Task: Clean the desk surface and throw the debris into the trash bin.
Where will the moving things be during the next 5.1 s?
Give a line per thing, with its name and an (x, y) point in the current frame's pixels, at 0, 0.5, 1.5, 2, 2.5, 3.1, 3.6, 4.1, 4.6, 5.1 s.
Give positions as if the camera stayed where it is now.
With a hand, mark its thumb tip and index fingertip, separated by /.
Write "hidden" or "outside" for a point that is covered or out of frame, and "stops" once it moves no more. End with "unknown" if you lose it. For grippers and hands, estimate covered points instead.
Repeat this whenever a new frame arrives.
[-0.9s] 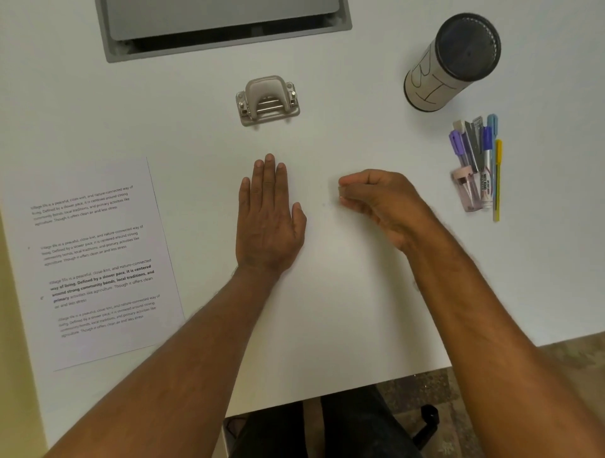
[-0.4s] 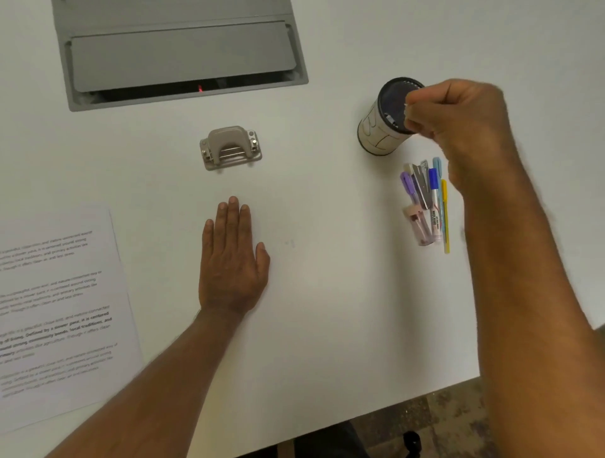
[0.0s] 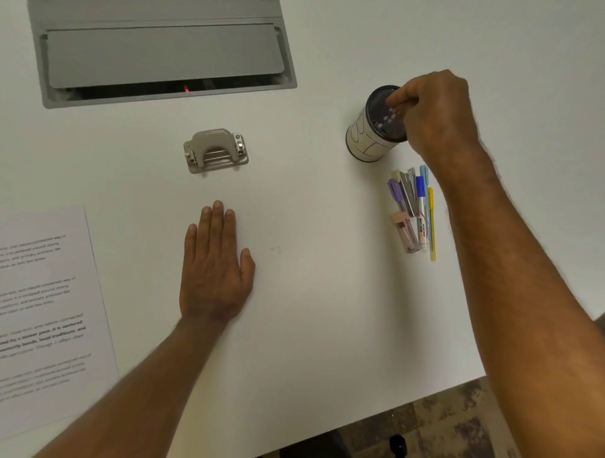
right hand: (412, 102)/(395, 99) (412, 95)/(396, 89) (302, 232)/(296, 221) (285, 235)/(279, 219) (274, 271)/(261, 245) (277, 254)/(268, 255) (349, 177)/(351, 168) (399, 107)/(391, 101) (405, 101)/(392, 90) (380, 135)/(373, 128)

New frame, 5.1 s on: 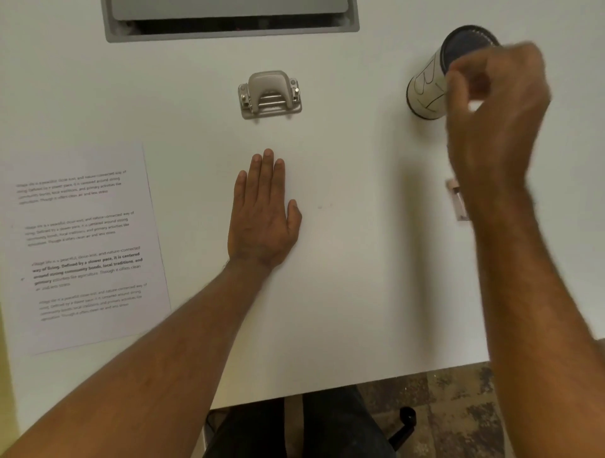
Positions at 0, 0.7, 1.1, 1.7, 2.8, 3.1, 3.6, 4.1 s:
right hand: (463, 74)/(454, 68) (322, 225)/(333, 204) (316, 210)/(326, 201) (330, 205)/(326, 206) (474, 52)/(468, 47) (484, 51)/(477, 40) (500, 50)/(483, 42) (488, 34)/(482, 32)

